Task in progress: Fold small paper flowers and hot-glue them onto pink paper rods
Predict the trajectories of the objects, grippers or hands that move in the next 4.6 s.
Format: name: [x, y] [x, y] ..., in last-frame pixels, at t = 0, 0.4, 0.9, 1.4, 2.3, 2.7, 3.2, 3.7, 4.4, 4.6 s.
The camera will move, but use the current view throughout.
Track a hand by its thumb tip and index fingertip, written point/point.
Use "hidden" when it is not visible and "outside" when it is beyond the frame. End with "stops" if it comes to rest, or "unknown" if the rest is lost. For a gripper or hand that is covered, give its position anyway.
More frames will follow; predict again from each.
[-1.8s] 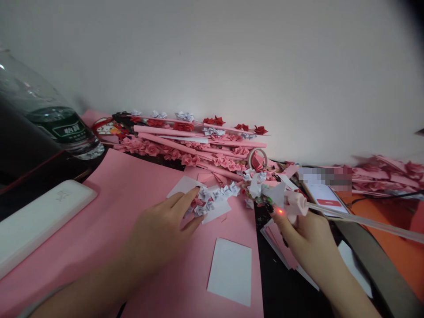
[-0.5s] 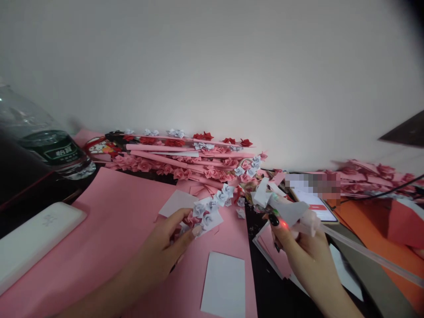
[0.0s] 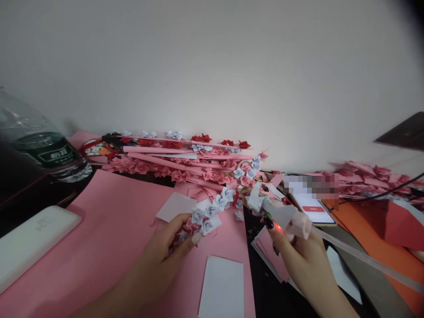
left hand: [201, 231]/[202, 225] [200, 231]/[203, 222] [198, 231]/[202, 223] [193, 234]/[201, 225] [192, 231]/[200, 221] [195, 230]/[201, 220] [197, 230]/[201, 220] [198, 230]/[199, 220] [197, 229]/[202, 223] [194, 231]/[202, 222]

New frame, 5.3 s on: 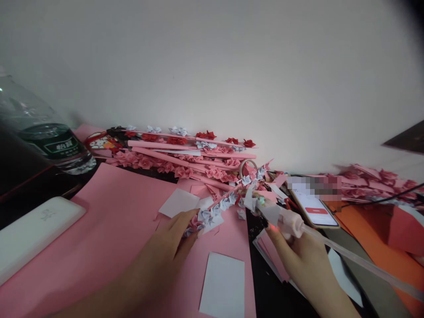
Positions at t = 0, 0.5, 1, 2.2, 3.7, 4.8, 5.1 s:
pink paper rod with white and pink flowers: [227, 201] [224, 199] [223, 198] [209, 187] [208, 185] [214, 188] [224, 204]
pink hot glue gun: [275, 214] [286, 213] [284, 213] [285, 189] [275, 201] stops
small white paper flower: hidden hidden hidden [241, 204] [229, 212] [239, 205] [249, 199]
left hand: [194, 228]/[202, 217] [196, 224]/[203, 218] [200, 225]/[201, 221] [194, 212]/[192, 216] [194, 210]/[191, 207] [196, 215]/[196, 211] [195, 225]/[200, 224]
right hand: [268, 223]/[269, 229] [272, 222]/[277, 237] [270, 222]/[272, 234] [290, 204]/[289, 190] [247, 215]/[234, 212] [250, 206]/[242, 208] [264, 205]/[256, 205]

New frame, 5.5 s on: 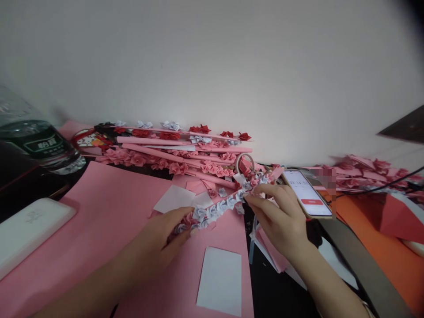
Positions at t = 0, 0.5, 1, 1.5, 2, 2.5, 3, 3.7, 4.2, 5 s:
pink paper rod with white and pink flowers: [223, 204] [215, 194] [212, 190] [211, 190] [213, 191] [213, 191] [222, 203] stops
small white paper flower: [241, 194] [238, 197] [227, 205] [229, 206] [229, 210] [235, 204] [240, 192] stops
left hand: [191, 224]/[197, 227] [192, 217]/[194, 213] [192, 215]/[192, 212] [191, 215]/[192, 216] [192, 215]/[194, 214] [191, 216]/[195, 211] [195, 227]/[203, 222] [193, 229]/[201, 218] [197, 226]/[202, 223] [202, 228]/[207, 226]
right hand: [253, 201]/[247, 200] [261, 195]/[255, 193] [237, 204]/[230, 204] [239, 205]/[230, 207] [238, 208]/[232, 212] [247, 205]/[245, 213] [249, 202]/[246, 206] [250, 196]/[245, 198] [251, 197]/[246, 189] [247, 198]/[241, 192]

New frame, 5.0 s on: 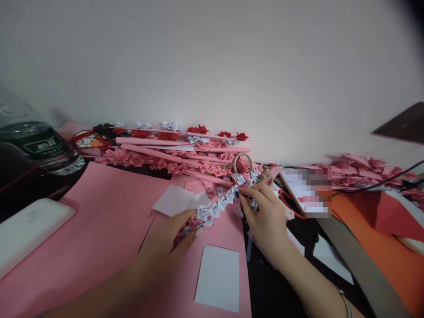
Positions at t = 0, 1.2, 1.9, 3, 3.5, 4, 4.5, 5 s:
pink paper rod with white and pink flowers: [221, 202] [228, 206] [227, 206] [206, 243] [193, 205] [182, 193] [186, 198] [188, 205]
left hand: [200, 226]/[205, 224] [205, 228]/[203, 231] [205, 230]/[205, 232] [204, 230]/[223, 252] [182, 205]/[206, 215] [175, 197]/[195, 198] [179, 198]/[195, 200] [188, 204]/[191, 210]
right hand: [244, 196]/[238, 191] [245, 190]/[258, 204] [245, 191]/[257, 206] [231, 207]/[246, 223] [279, 178]/[266, 180] [274, 202]/[275, 188] [280, 201]/[280, 188] unknown

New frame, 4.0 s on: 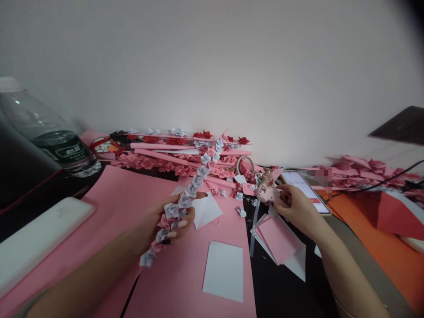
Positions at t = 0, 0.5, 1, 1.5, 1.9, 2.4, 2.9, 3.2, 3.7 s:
pink paper rod with white and pink flowers: [190, 192] [194, 196] [195, 203] [204, 213] [207, 210] [207, 209] [206, 208] [205, 208] [195, 202]
pink hot glue gun: [269, 190] [277, 187] [276, 192] [274, 200] [264, 205] [266, 204] [269, 198] [272, 195] [294, 183]
left hand: [184, 195]/[202, 196] [188, 196]/[201, 198] [196, 201]/[198, 208] [205, 221]/[205, 211] [204, 226]/[205, 210] [202, 226]/[203, 219] [198, 225]/[198, 224] [197, 224]/[197, 223] [196, 211]/[195, 213]

